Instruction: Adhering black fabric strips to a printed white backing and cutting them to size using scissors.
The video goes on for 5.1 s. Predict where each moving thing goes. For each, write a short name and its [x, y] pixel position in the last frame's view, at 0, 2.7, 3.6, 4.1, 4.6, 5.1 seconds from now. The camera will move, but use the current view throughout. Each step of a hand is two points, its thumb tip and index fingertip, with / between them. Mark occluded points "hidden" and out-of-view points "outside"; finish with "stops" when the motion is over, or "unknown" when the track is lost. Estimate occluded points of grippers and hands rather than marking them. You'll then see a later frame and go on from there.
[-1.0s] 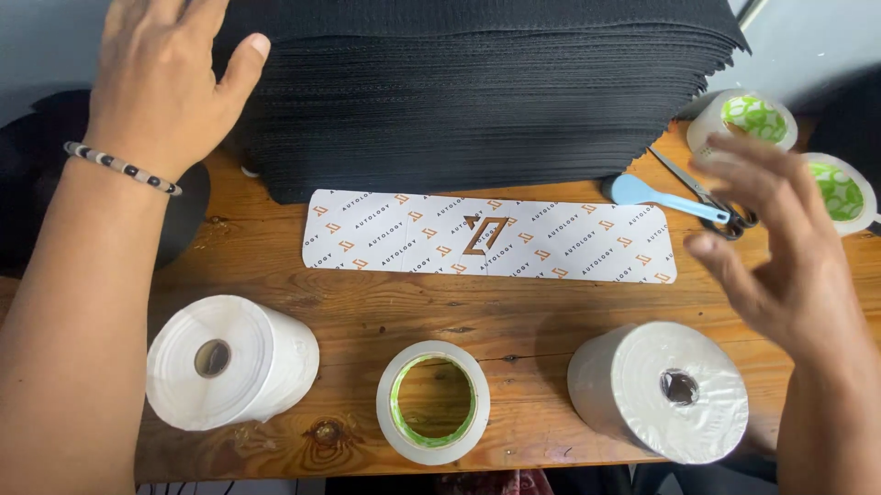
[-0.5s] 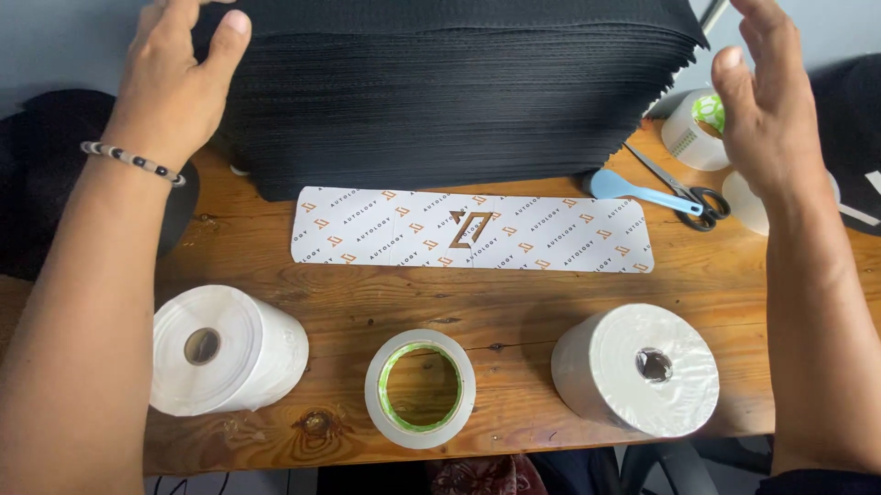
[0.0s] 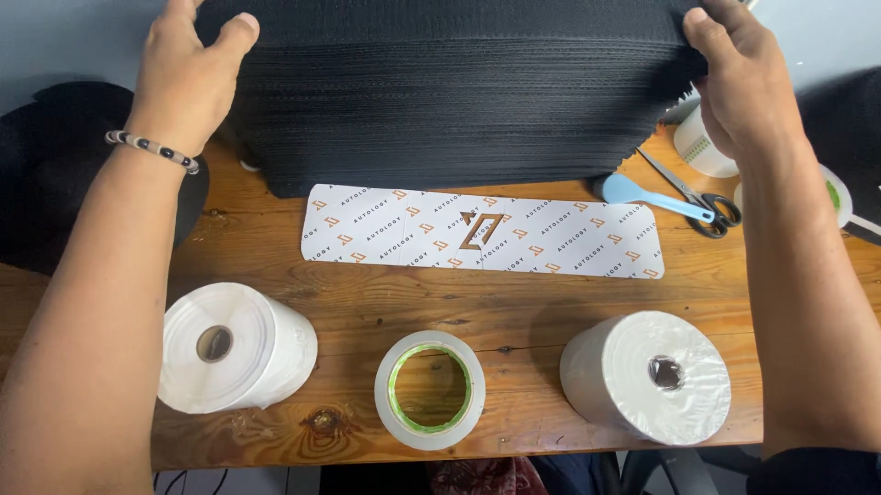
white plastic film roll: [235, 348] [228, 343] [230, 340] [102, 131] [221, 64] [304, 18]
shiny wrapped white film roll: [647, 377] outside [641, 17] stops
left hand: [245, 19]/outside [118, 387]/[138, 312] [268, 386]/[157, 339] [118, 218]/outside unknown
right hand: [691, 16]/outside outside [503, 259]/[490, 218] stops

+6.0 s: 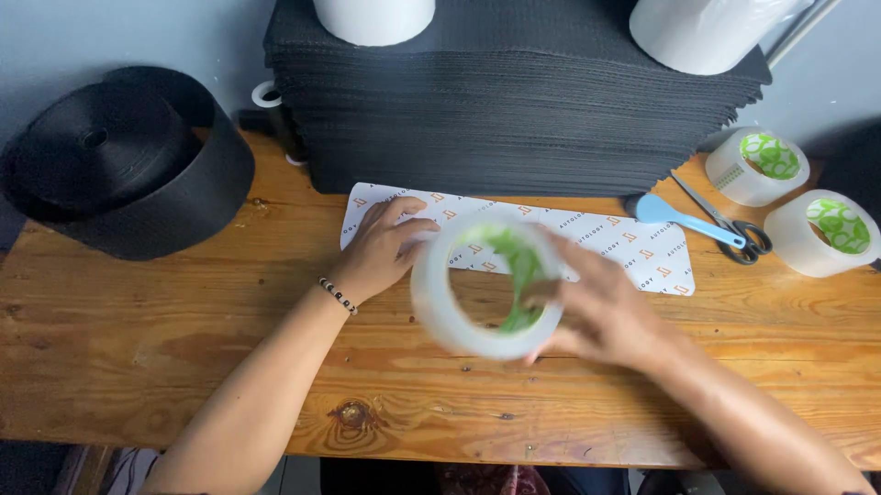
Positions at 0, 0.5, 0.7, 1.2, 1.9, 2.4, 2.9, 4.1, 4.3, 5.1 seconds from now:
clear tape roll with green core: [489, 282] [540, 30] [550, 35] stops
printed white backing strip: [530, 234] [530, 234] [530, 234] [530, 234] [530, 234] [530, 234] [530, 234] [530, 234] [523, 233] [556, 213]
black fabric strip roll: [124, 162] [124, 162] [124, 162] [124, 162] [124, 162] [126, 169] [119, 172] [139, 163] [147, 159] [129, 170]
left hand: [418, 244]/[436, 232] [424, 246]/[433, 234] [425, 247]/[434, 233] [413, 234]/[426, 225] [270, 175]/[251, 137] [254, 181]/[264, 139] [266, 193]/[268, 171] [436, 186]/[455, 181] [439, 213]/[454, 205] [459, 229]/[472, 221]
right hand: [526, 359]/[527, 301] [542, 28]/outside [523, 75]/[567, 21] [493, 276]/[488, 236] [499, 281]/[486, 238] [499, 282]/[486, 239] [500, 282]/[487, 240] [498, 274]/[493, 233] [498, 272]/[501, 243] [541, 170]/[552, 174]

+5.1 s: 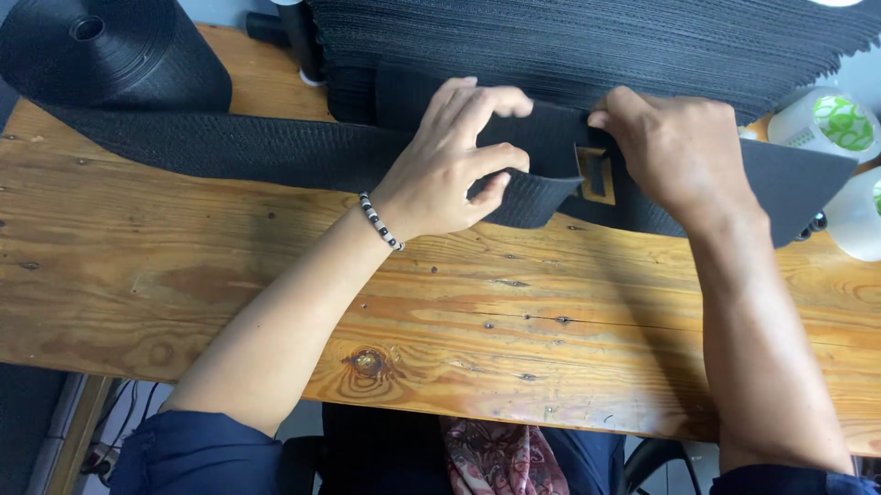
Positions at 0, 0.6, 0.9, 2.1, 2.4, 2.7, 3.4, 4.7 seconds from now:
printed white backing strip: [606, 168] [574, 160] [581, 164] [558, 169] [545, 164] [538, 165] [515, 156] [464, 148]
black fabric strip roll: [117, 58] [153, 52] [166, 49] [151, 45] [149, 42] [147, 51] [145, 47] [213, 44]
left hand: [504, 173]/[522, 165] [512, 150]/[523, 142] [517, 150]/[523, 143] [489, 180]/[480, 166] [475, 181]/[465, 170] [482, 181]/[459, 171] [467, 167]/[444, 158] [476, 163]/[438, 150]
right hand: [605, 113]/[616, 119] [573, 133]/[583, 142] [572, 135]/[580, 142] [563, 183]/[582, 146] [573, 178]/[585, 161] [570, 181]/[581, 162] [576, 180]/[590, 159] [628, 174]/[646, 158]

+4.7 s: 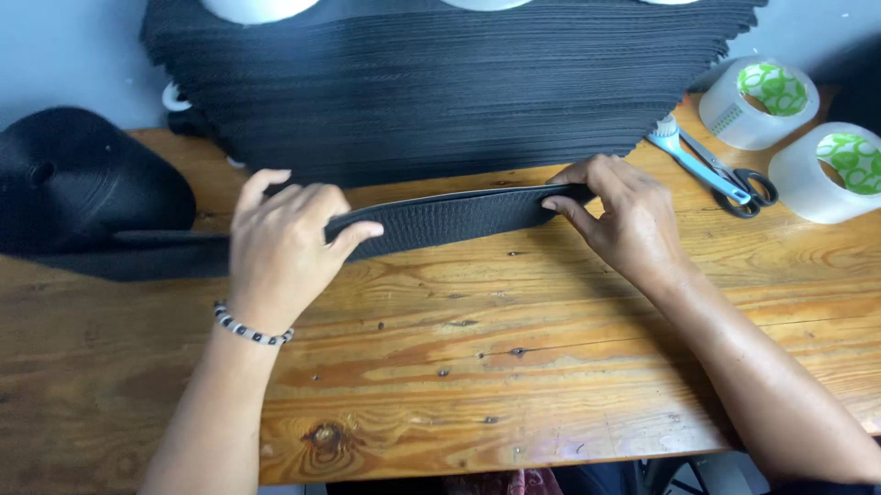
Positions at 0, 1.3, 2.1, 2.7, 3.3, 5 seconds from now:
printed white backing strip: [379, 208] [402, 178] [390, 180] [393, 179] [426, 163] [480, 174]
black fabric strip roll: [83, 186] [112, 178] [134, 165] [135, 169] [144, 164] [115, 172]
left hand: [378, 228]/[338, 224] [276, 204]/[265, 191] [246, 210]/[231, 199] [248, 214]/[204, 225] [254, 216]/[213, 220] [275, 205]/[252, 213]
right hand: [543, 200]/[554, 183] [575, 194]/[581, 193] [580, 191]/[583, 178] [594, 183]/[593, 175] [627, 159]/[657, 176] [724, 163]/[725, 158]

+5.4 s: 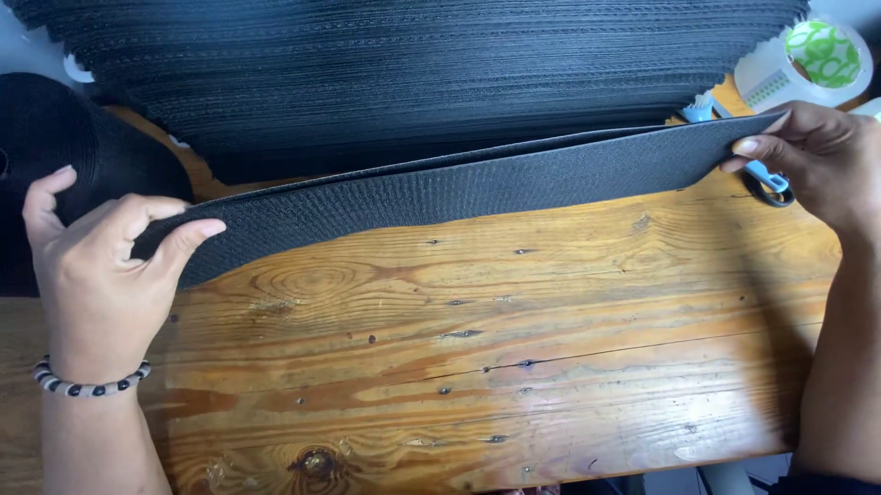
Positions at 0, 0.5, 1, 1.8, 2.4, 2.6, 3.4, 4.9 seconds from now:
printed white backing strip: [482, 151] [485, 150] [479, 163] [495, 229] [493, 245] [495, 248] [496, 256] [483, 265]
black fabric strip roll: [62, 151] [28, 166] [27, 171] [49, 181] [58, 184] [62, 184] [73, 195] [73, 195]
left hand: [223, 220]/[186, 229] [216, 220]/[199, 209] [210, 216]/[196, 225] [241, 316]/[234, 306] [274, 355]/[272, 335] [276, 359]/[298, 314] [294, 332]/[288, 226] [298, 335]/[285, 233]
right hand: [736, 140]/[743, 150] [747, 139]/[767, 130] [749, 139]/[765, 129] [758, 186]/[739, 171] [732, 210]/[714, 207] [732, 219]/[709, 213] [722, 229]/[705, 153] [511, 295]/[471, 255]

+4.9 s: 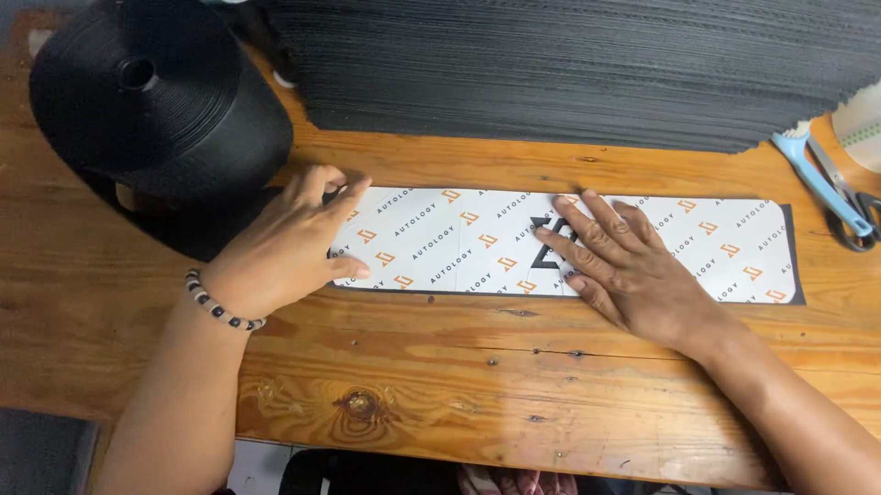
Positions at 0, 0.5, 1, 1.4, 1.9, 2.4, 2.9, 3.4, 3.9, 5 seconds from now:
black fabric strip roll: [158, 99] [169, 95] [86, 105] [72, 128] stops
left hand: [359, 279]/[366, 180] [189, 169]/[186, 84] [111, 122]/[74, 41] [233, 141]/[203, 82] [309, 243]/[320, 182] [337, 253]/[336, 194] [335, 212]/[342, 186] [341, 206]/[364, 184] [360, 210]/[359, 183] [326, 198]/[319, 174]
right hand: [571, 281]/[543, 234] [572, 280]/[542, 234] [579, 282]/[548, 236] [582, 284]/[552, 234] [588, 284]/[557, 233] [587, 285]/[557, 233] [587, 284]/[558, 233] [587, 284]/[558, 233] [584, 285]/[555, 234] [773, 250]/[806, 232]

